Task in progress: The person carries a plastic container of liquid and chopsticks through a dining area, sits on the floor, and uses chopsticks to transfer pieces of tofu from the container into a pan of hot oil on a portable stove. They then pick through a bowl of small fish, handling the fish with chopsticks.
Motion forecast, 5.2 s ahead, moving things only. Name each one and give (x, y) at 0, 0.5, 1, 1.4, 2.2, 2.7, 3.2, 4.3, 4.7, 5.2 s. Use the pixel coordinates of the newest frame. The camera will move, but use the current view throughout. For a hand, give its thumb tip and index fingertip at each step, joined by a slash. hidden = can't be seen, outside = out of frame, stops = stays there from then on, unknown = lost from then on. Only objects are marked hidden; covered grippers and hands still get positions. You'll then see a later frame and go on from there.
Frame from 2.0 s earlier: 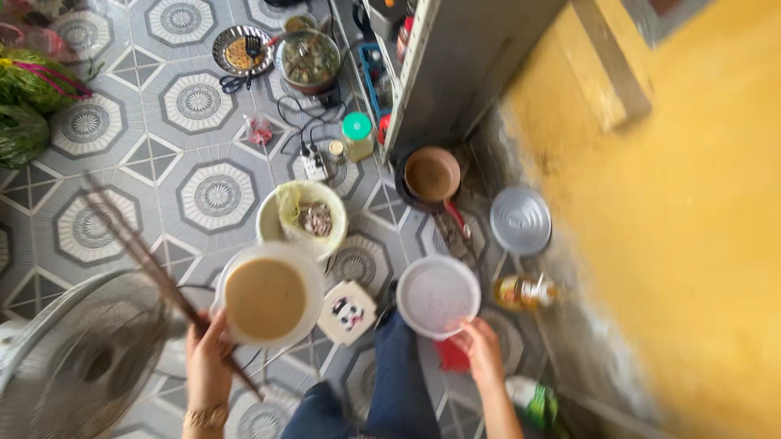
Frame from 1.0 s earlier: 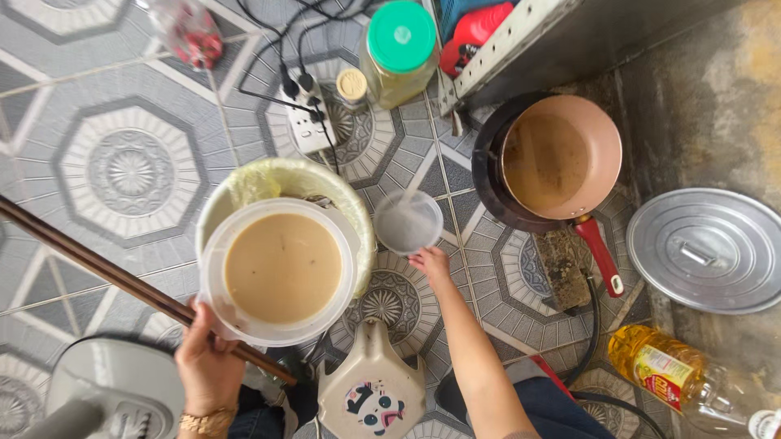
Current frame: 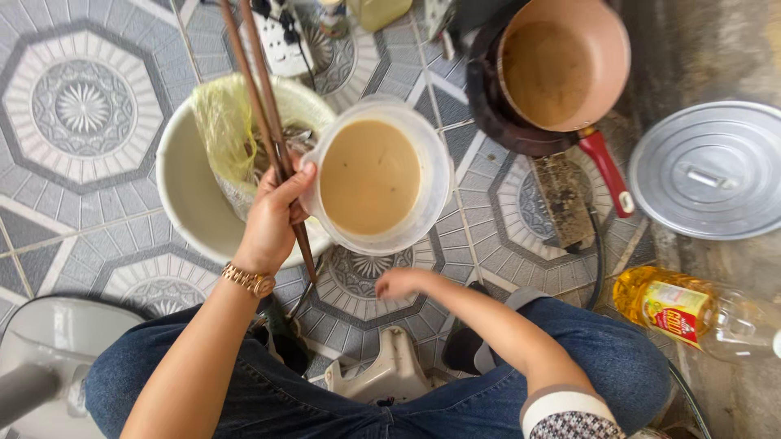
clear plastic container of beige food: (376, 176) (414, 237) (383, 205) stops
round clear plastic lid: (384, 127) (372, 117) stops
pair of long wooden chopsticks: (275, 134) (352, 218) (325, 168) (378, 181) (333, 202) (354, 207) (368, 215) (371, 219) (365, 225) (366, 226)
black gas stove knob: (575, 249) (575, 249) (575, 249) (572, 247) (566, 242) (562, 241) (560, 239) stops
left hand: (308, 164)/(302, 169) (378, 197)/(375, 200) (324, 184)/(345, 181) (368, 204)/(390, 201) (332, 224)/(347, 218) (353, 228)/(367, 224) (367, 231)/(381, 227) (368, 237)/(382, 232) (364, 243)/(379, 237) (365, 243)/(380, 238)
right hand: (376, 301)/(372, 300) (446, 229)/(441, 231) (395, 226)/(389, 226) (569, 261)/(572, 254) (577, 233)/(565, 239) (562, 237)/(557, 242) (579, 228)/(557, 241) (570, 225)/(556, 241) stops

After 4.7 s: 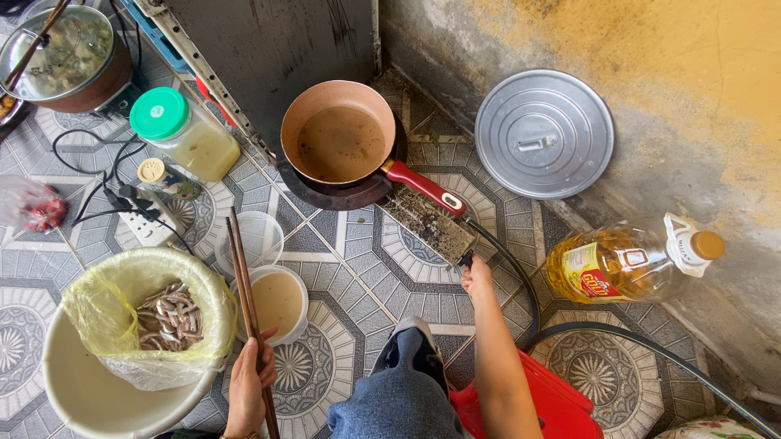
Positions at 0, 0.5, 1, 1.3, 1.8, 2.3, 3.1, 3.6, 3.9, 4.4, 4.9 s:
clear plastic container of beige food: (275, 305) (275, 305) (275, 305) (275, 305) (275, 305) (275, 305) (275, 305) (275, 305) (268, 290) stops
pair of long wooden chopsticks: (251, 324) (254, 325) (251, 330) (243, 338) (240, 334) (105, 318) (312, 230) (332, 273) (301, 291) (335, 256) (357, 240)
white basin with bag of small fish: (139, 343) (139, 343) (139, 343) (139, 343) (139, 343) (139, 343) (131, 320) (101, 309) stops
black gas stove knob: (467, 260) (467, 261) (468, 263) (465, 265) (453, 247) stops
left hand: (252, 340)/(274, 330) (255, 341)/(277, 330) (252, 347)/(274, 336) (243, 355)/(266, 343) (238, 340)/(250, 327) (147, 317)/(151, 308) (195, 342)/(222, 329) (239, 331)/(240, 325) (273, 316)/(238, 307) (279, 324)/(245, 309) (278, 321)/(243, 304)
right hand: (473, 243)/(466, 262) (473, 244)/(467, 262) (472, 246)/(468, 265) (470, 247)/(462, 267) (461, 192)/(470, 202) (172, 334)/(173, 320) (338, 221)/(339, 222) (326, 268)/(330, 267) (294, 292)/(299, 291) (332, 250)/(338, 257) (356, 229)/(365, 233)

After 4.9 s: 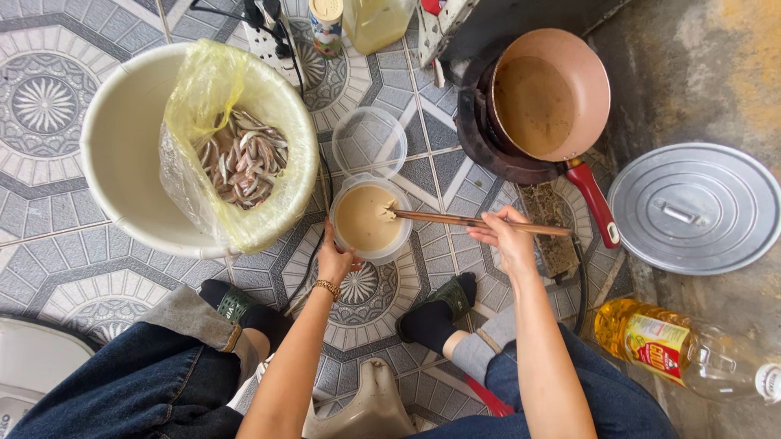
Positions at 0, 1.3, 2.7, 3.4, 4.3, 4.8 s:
pair of long wooden chopsticks: (481, 222) (449, 231) (468, 242) (432, 262) (468, 258) (486, 241)
pale tofu pieces: hidden (365, 205) (377, 213) (380, 210) stops
left hand: (355, 247)/(324, 211) (352, 235)/(321, 200) (352, 237)/(333, 196) stops
right hand: (486, 212)/(494, 222) (453, 221)/(458, 227) (470, 235)/(471, 245) (427, 265)/(426, 263) (464, 246)/(461, 257) (481, 226)/(485, 236)

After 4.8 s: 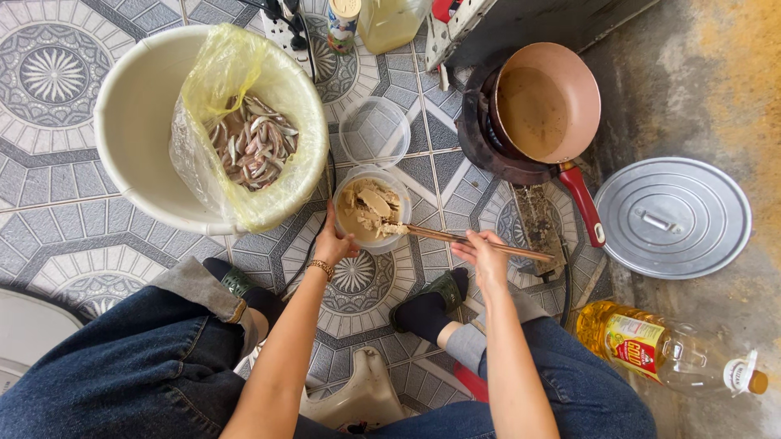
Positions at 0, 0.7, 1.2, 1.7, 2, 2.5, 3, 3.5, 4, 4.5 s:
clear plastic container of beige food: (371, 210) (372, 209) (376, 198) (475, 89) (541, 59) (558, 95) (576, 79) (504, 59) (410, 183) (383, 232)
pair of long wooden chopsticks: (473, 243) (466, 248) (450, 187) (676, 148) (652, 174) (578, 209) (575, 217) (590, 212) (640, 248) (457, 274)
pale tofu pieces: (373, 205) (374, 204) (373, 201) (460, 87) (490, 109) (528, 137) (543, 115) stops
left hand: (353, 233)/(328, 194) (353, 233)/(328, 195) (363, 222)/(339, 192) (450, 112)/(431, 97) (514, 99)/(512, 78) (515, 125)/(537, 115) (523, 107)/(543, 104) (474, 78)/(458, 67) (369, 197)/(364, 191) (358, 224)/(349, 215)
right hand: (469, 228)/(472, 237) (464, 231)/(464, 238) (437, 175)/(436, 190) (648, 122)/(637, 129) (663, 155)/(641, 149) (595, 199)/(578, 184) (575, 201)/(579, 189) (602, 198)/(592, 190) (643, 236)/(619, 231) (454, 282)/(451, 265)

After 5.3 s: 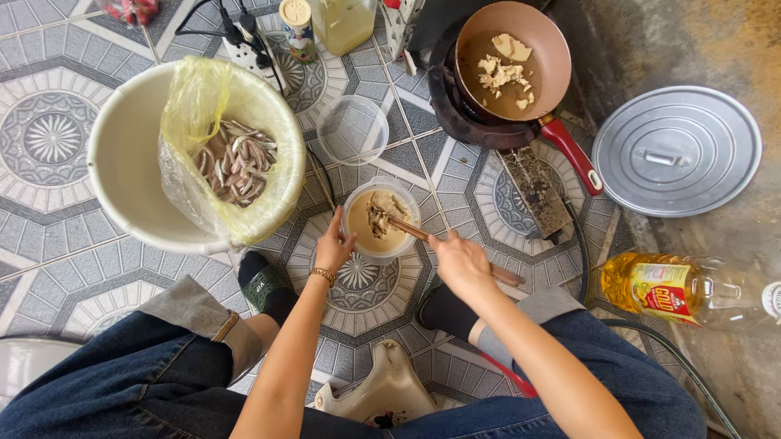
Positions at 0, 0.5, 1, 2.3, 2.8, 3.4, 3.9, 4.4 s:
clear plastic container of beige food: (381, 219) (386, 221) (393, 226) (386, 210) (391, 198) (445, 130) (463, 97) (474, 64)
pair of long wooden chopsticks: (453, 249) (444, 272) (455, 285) (396, 267) (433, 268) (554, 214) (503, 178) (517, 160)
left hand: (357, 232)/(340, 199) (358, 229)/(349, 200) (366, 235)/(356, 204) (362, 221)/(346, 192) (371, 215)/(359, 206) (397, 144)/(393, 136) (439, 107)/(424, 100) (470, 79)/(453, 73)
right hand: (451, 261)/(433, 239) (438, 271)/(431, 264) (445, 282)/(437, 277) (401, 274)/(401, 267) (426, 264)/(426, 255) (524, 198)/(519, 187) (514, 189)/(508, 174) (520, 163)/(516, 152)

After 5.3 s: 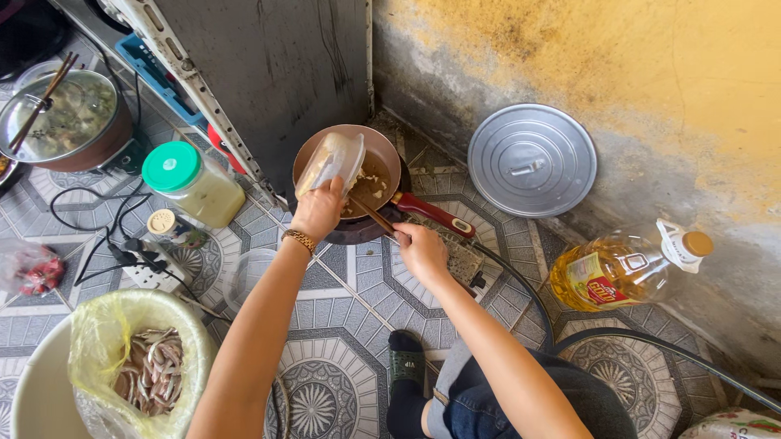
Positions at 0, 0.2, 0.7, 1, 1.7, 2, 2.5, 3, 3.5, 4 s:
clear plastic container of beige food: (331, 167) (326, 163) (251, 210) (298, 317) (321, 336) (321, 336) (321, 336) (321, 341) (322, 333) (308, 322)
pair of long wooden chopsticks: (403, 239) (403, 233) (410, 215) (413, 281) (406, 330) (406, 337) (413, 341) (384, 384) (376, 378) (391, 349)
left hand: (343, 200)/(337, 186) (333, 194)/(330, 183) (232, 232)/(221, 242) (264, 338)/(259, 341) (293, 349)/(278, 324) (294, 351)/(280, 325) (293, 351)/(280, 327) (291, 353)/(281, 330) (291, 346)/(278, 328) (281, 328)/(273, 322)
right hand: (398, 232)/(395, 226) (403, 232)/(400, 226) (419, 220)/(418, 216) (412, 287)/(407, 276) (394, 337)/(398, 331) (393, 343)/(398, 337) (395, 348)/(405, 344) (380, 380)/(386, 389) (369, 376)/(374, 382) (392, 348)/(396, 356)

